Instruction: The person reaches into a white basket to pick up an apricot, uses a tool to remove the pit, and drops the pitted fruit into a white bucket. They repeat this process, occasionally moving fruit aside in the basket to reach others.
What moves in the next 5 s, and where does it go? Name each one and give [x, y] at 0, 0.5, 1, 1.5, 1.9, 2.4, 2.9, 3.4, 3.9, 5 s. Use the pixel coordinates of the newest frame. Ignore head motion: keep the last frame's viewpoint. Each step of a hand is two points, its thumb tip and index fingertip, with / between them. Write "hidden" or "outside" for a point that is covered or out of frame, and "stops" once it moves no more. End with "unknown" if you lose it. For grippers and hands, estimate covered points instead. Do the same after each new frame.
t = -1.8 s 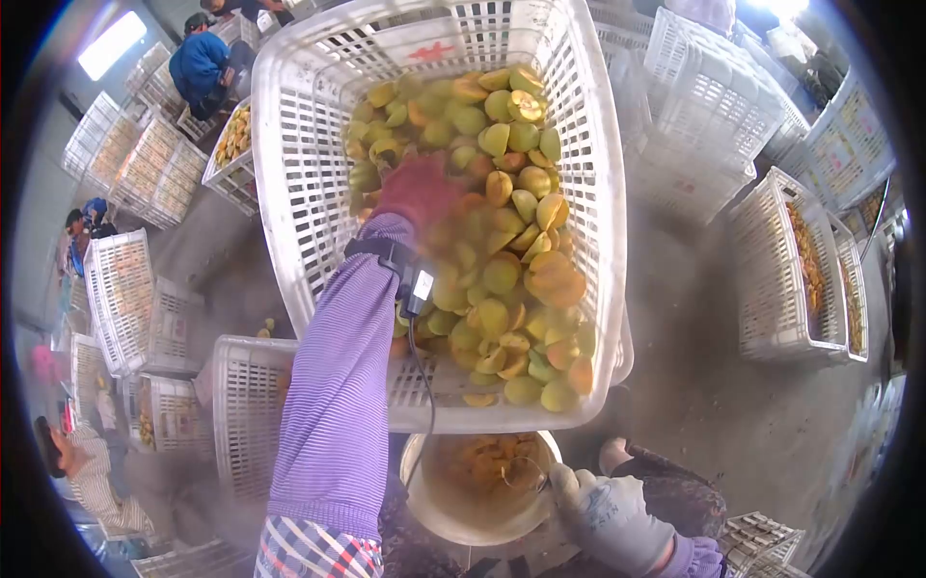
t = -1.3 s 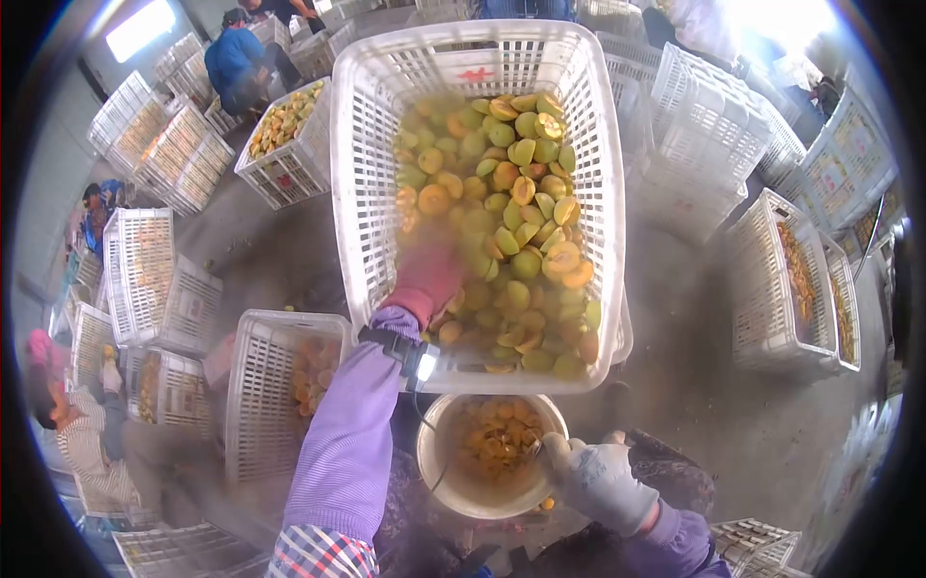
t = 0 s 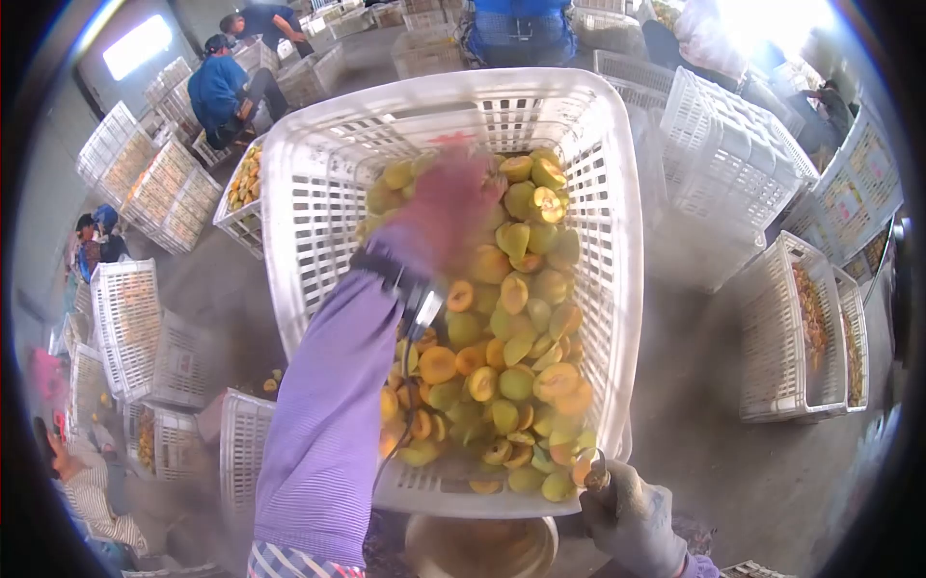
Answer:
metal pitting tool: [595, 471] [609, 445] [614, 447] [615, 452] [582, 479] [547, 553] [571, 562] [559, 550] outside [474, 567]
white plastic basket of apricot halves: [463, 286] [458, 286] [460, 286] [460, 290] [464, 303] [462, 324] [459, 325] [458, 318] [455, 333] [455, 333]
left hand: [500, 192]/[485, 169] [485, 259]/[475, 232] [443, 227]/[431, 196] [442, 243]/[421, 224] [439, 311]/[420, 310] [428, 397]/[424, 383] [417, 359]/[410, 343] [466, 402]/[461, 387] outside outside
right hand: [590, 496]/[601, 464] [601, 472]/[612, 443] [606, 470]/[618, 442] [607, 478]/[618, 450] [576, 505]/[586, 481] [550, 575]/[560, 553] outside/[582, 567] [553, 572]/[564, 561] outside [481, 577]/[482, 570]

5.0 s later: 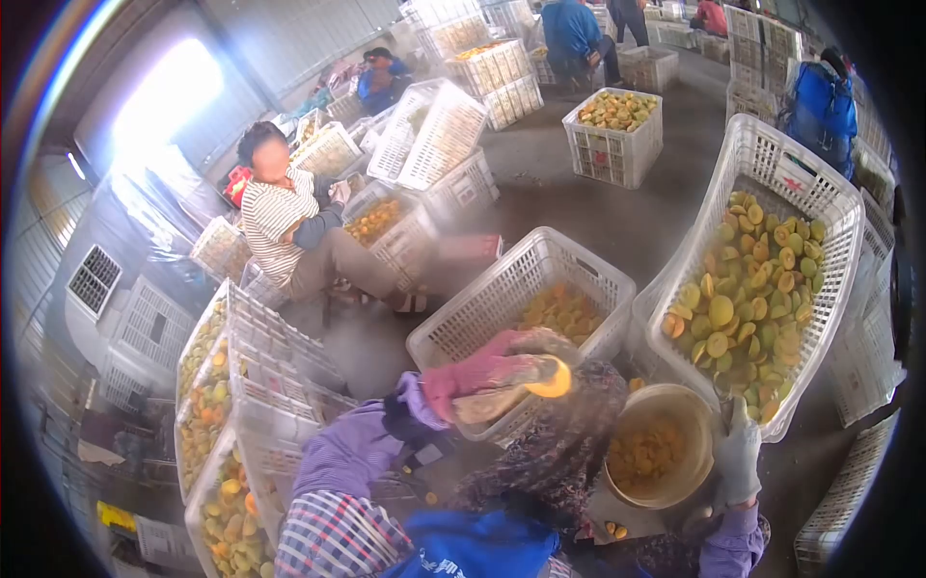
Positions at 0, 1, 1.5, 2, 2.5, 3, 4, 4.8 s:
metal pitting tool: [725, 400] [755, 372] [737, 368] [716, 363] [712, 362] [698, 373] [706, 397] [704, 434]
apricot half: [547, 377] [715, 362] [694, 327] [699, 339] [704, 351] [694, 359] [718, 376] [652, 313]
left hand: [550, 370]/[572, 355] [716, 348]/[725, 341] [691, 314]/[693, 320] [672, 351]/[679, 340] [682, 338]/[686, 356] [690, 357]/[698, 342] [731, 355]/[727, 372] [664, 303]/[661, 291]
right hand: [719, 415]/[727, 406] [742, 393]/[751, 379] [735, 381]/[733, 371] [709, 390]/[723, 372] [699, 406]/[721, 372] [688, 404]/[698, 373] [692, 422]/[689, 430] [707, 451]/[716, 442]

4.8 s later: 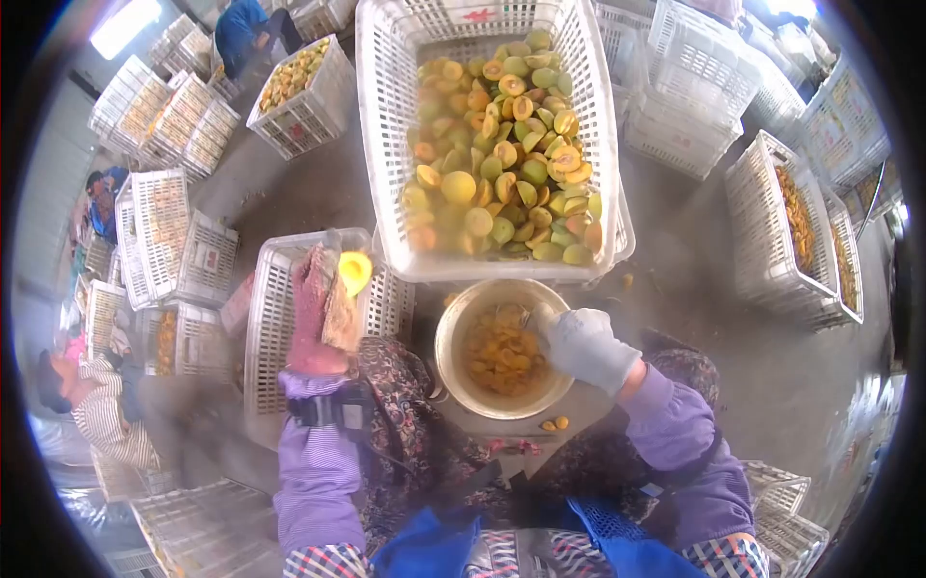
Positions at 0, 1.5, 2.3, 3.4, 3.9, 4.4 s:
metal pitting tool: [527, 324] [509, 259] [514, 306] [522, 330] [534, 332] [535, 279]
apricot half: [459, 186] [492, 249] [501, 278] [427, 284] hidden hidden
left hand: [352, 253]/[351, 239] [505, 265]/[499, 232] [479, 245]/[502, 254] [423, 282]/[441, 269] [379, 262]/[362, 229] [489, 221]/[484, 206]
right hand: [545, 337]/[548, 320] [524, 305]/[524, 265] [513, 336]/[519, 333] [543, 352]/[540, 332] [552, 353]/[557, 341] [548, 309]/[551, 288]

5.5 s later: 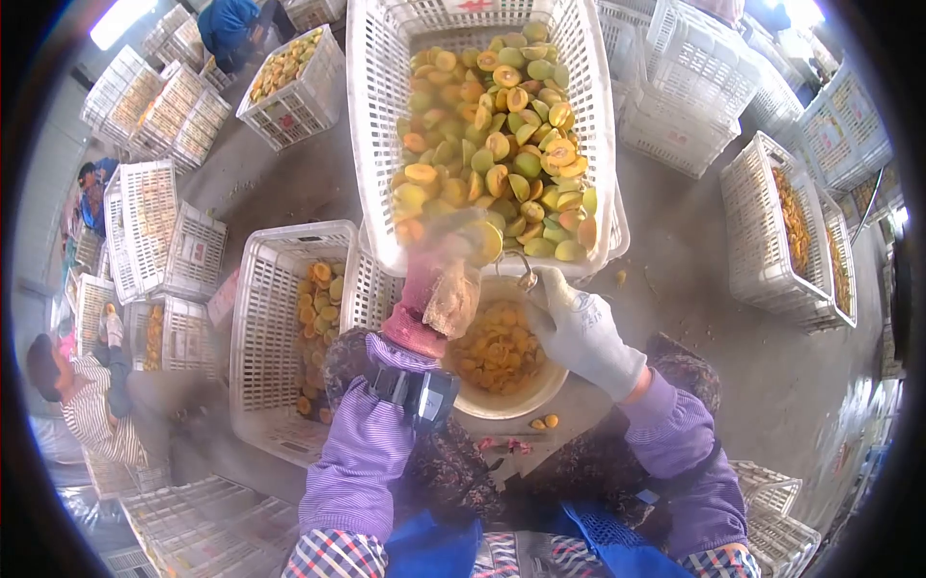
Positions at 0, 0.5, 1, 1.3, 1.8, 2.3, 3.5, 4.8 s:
metal pitting tool: [524, 273] [514, 267] [502, 271] [491, 278] [484, 292] [491, 302] [525, 331] [492, 269]
apricot half: [479, 241] [484, 264] [477, 268] [471, 266] [468, 269] [475, 275] hidden hidden
apricot half: hidden hidden hidden hidden hidden hidden [456, 196] [475, 254]
left hand: [465, 235]/[469, 215] [480, 293]/[477, 255] [468, 241]/[479, 224] [446, 209]/[491, 226] [438, 230]/[460, 241] [458, 239]/[471, 256] [457, 207]/[452, 177] [437, 221]/[476, 224]
right hand: [532, 305]/[540, 280] [523, 304]/[531, 276] [511, 321]/[507, 281] [499, 317]/[497, 281] [485, 320]/[483, 306] [486, 330]/[495, 333] [544, 344]/[543, 329] [511, 308]/[512, 267]

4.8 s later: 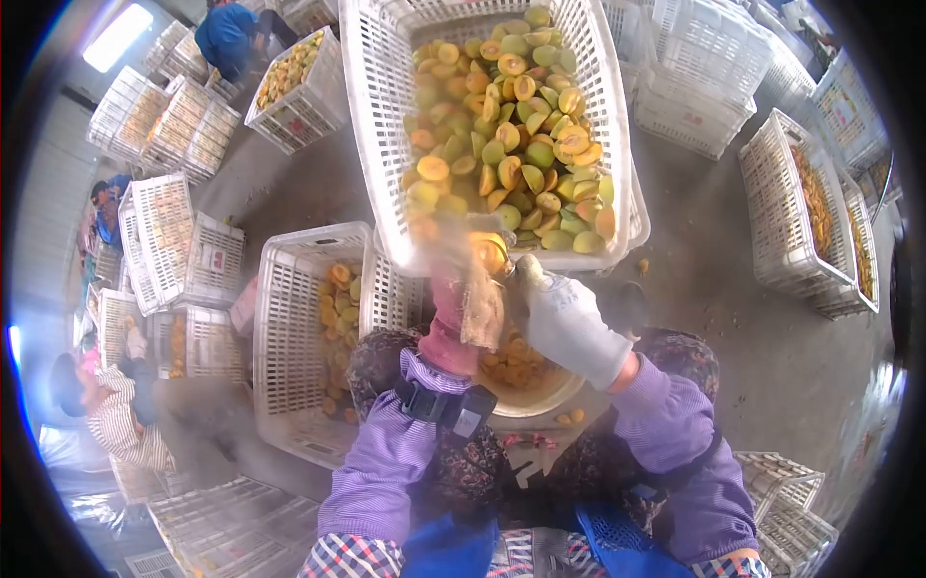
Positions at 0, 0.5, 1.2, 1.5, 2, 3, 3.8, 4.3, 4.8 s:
metal pitting tool: [506, 267] [495, 290] [513, 304] [503, 309] [531, 329] [519, 262] [505, 309] [513, 320] [545, 338]
apricot half: [486, 253] [476, 266] [489, 272] [477, 257] hidden hidden hidden hidden hidden
apricot half: hidden hidden hidden hidden hidden [499, 256] [491, 286] [467, 263] hidden
left hand: [445, 222]/[486, 222] [441, 233]/[474, 242] [465, 246]/[494, 249] [459, 227]/[478, 229] [412, 231]/[390, 198] [495, 306]/[497, 273] [507, 277]/[513, 267] [460, 233]/[479, 229] [454, 246]/[445, 235]
right hand: [527, 307]/[526, 264] [502, 321]/[506, 297] [507, 337]/[513, 337] [506, 338]/[512, 337] [559, 345]/[556, 328] [539, 307]/[538, 265] [503, 343]/[507, 361] [520, 349]/[524, 346] [565, 354]/[569, 341]

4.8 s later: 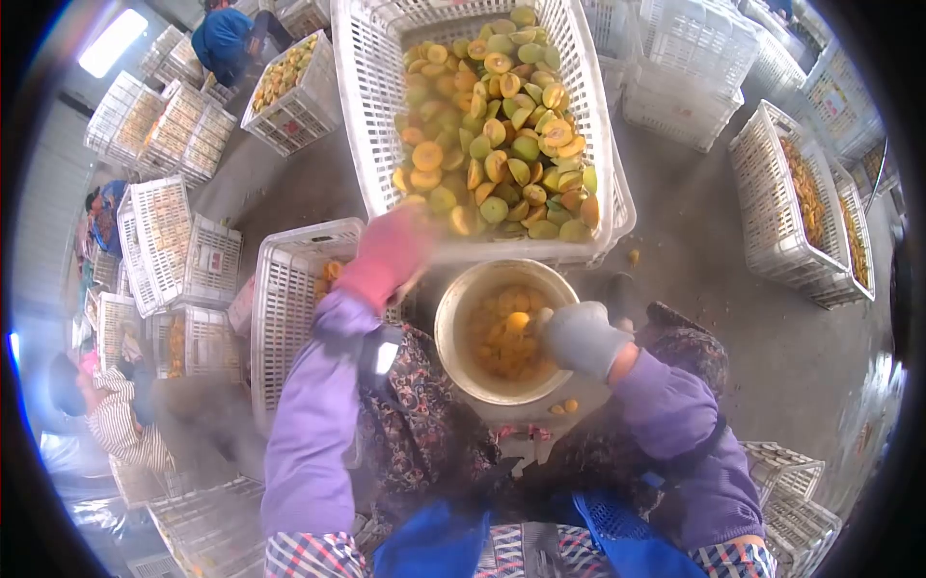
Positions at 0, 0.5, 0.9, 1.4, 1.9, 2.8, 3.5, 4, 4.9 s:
metal pitting tool: [532, 324] [509, 297] [501, 268] [488, 262] [486, 267] [496, 266] [499, 267] [498, 274] [508, 327]
apricot half: [463, 220] [461, 217] [464, 245] [468, 256] [464, 260] [470, 247] [474, 244] [476, 251] [348, 274]
left hand: [442, 235]/[433, 225] [459, 208]/[458, 198] [448, 250]/[458, 228] [472, 274]/[473, 255] [445, 248]/[464, 243] [448, 240]/[465, 228] [460, 235]/[471, 217] [463, 227]/[482, 232] [333, 249]/[335, 235]
right hand: [553, 339]/[557, 327] [523, 318]/[526, 337] [513, 300]/[522, 272] [509, 295]/[511, 273] [503, 306]/[500, 268] [504, 303]/[497, 285] [503, 303]/[496, 275] [504, 309]/[501, 284] [527, 339]/[531, 322]

